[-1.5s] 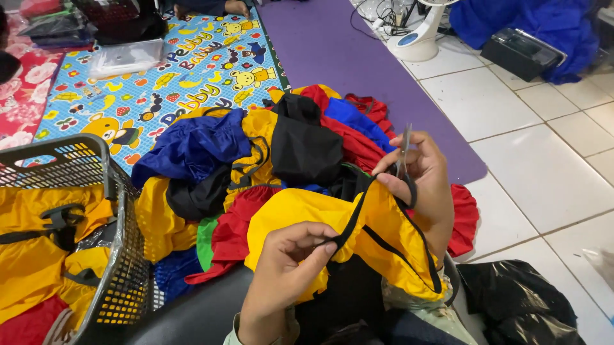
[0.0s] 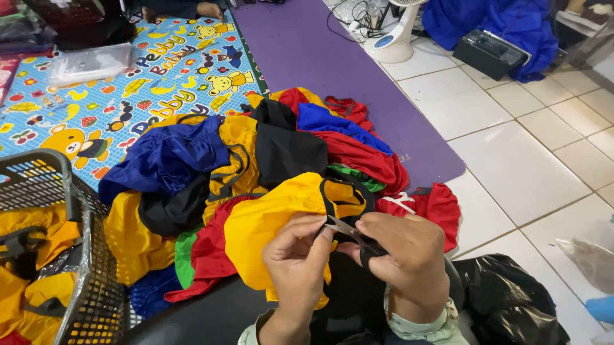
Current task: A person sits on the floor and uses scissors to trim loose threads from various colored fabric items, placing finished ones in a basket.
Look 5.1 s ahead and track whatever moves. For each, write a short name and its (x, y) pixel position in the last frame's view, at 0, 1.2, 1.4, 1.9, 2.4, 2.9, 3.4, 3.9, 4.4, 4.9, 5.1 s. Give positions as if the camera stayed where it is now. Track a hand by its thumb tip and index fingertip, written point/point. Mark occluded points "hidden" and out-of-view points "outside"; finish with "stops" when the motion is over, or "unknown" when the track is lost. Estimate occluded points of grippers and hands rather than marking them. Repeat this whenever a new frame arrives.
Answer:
black-handled scissors: (355, 236) (366, 252) (361, 246) (357, 250) (354, 244) (355, 246) (354, 244) (357, 242) (352, 243) (387, 227) (396, 213)
yellow fabric cover with black trim: (288, 225) (303, 243) (294, 247) (286, 242) (286, 245) (287, 245) (285, 242) (283, 244) (269, 241) (275, 238) (284, 231)
left hand: (331, 227)/(329, 221) (321, 228)/(327, 220) (322, 230)/(326, 220) (308, 235)/(316, 244) (316, 236)/(320, 254) (316, 234)/(325, 241) (319, 236)/(322, 227) (329, 239)/(324, 227) (322, 237)/(319, 226) (314, 228)/(314, 223) (322, 234)/(329, 231)
right hand: (338, 248)/(360, 227) (353, 257)/(370, 240) (354, 244)/(366, 236) (356, 245)/(362, 240) (367, 242)/(360, 236) (356, 244)/(360, 239) (371, 240)/(361, 234) (362, 237)/(364, 233) (375, 244)/(357, 232) (358, 234)/(376, 222) (365, 227)/(369, 197)

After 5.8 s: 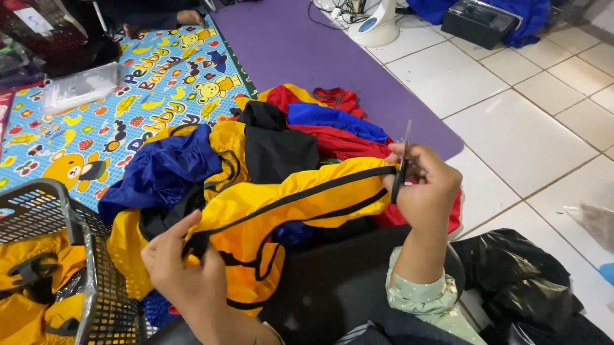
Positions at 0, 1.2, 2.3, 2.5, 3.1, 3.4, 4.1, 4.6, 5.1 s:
black-handled scissors: (402, 167) (392, 180) (302, 183) (314, 182) (367, 195) (366, 194) (358, 206) (330, 206) (350, 198)
yellow fabric cover with black trim: (273, 218) (271, 235) (269, 233) (256, 229) (289, 257) (285, 258) (304, 256) (279, 243) (287, 226)
left hand: (203, 243)/(199, 212) (168, 247)/(163, 235) (225, 237)/(225, 244) (174, 251)/(183, 256) (153, 251)/(179, 259) (159, 248)/(179, 252) (274, 245)/(279, 232) (258, 218)/(258, 212) (274, 241)/(275, 237)
right hand: (383, 169)/(391, 149) (365, 181)/(378, 165) (312, 184)/(306, 184) (316, 195)/(318, 181) (352, 215)/(353, 208) (350, 212)/(355, 206) (328, 217)/(343, 197) (303, 226)/(315, 189) (334, 206)/(332, 197)

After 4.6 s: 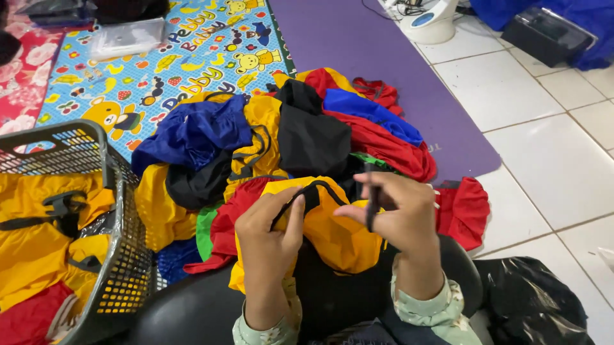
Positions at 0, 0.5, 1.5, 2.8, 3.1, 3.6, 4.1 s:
black-handled scissors: (371, 199) (394, 195) (405, 246) (376, 251) (399, 229) (400, 205) (453, 204)
yellow fabric cover with black trim: (317, 225) (326, 210) (336, 210) (332, 212) (333, 211) (335, 217) (347, 230)
left hand: (300, 197)/(300, 191) (314, 222)/(316, 219) (332, 234)/(330, 222) (336, 245)/(335, 239) (327, 236)/(328, 228) (292, 215)/(296, 219) (272, 216)/(289, 230)
right hand: (339, 213)/(360, 179) (375, 200)/(376, 190) (374, 288)/(393, 229) (359, 259)/(385, 246) (364, 257)/(392, 219) (389, 206)/(389, 197) (430, 218)/(428, 196)

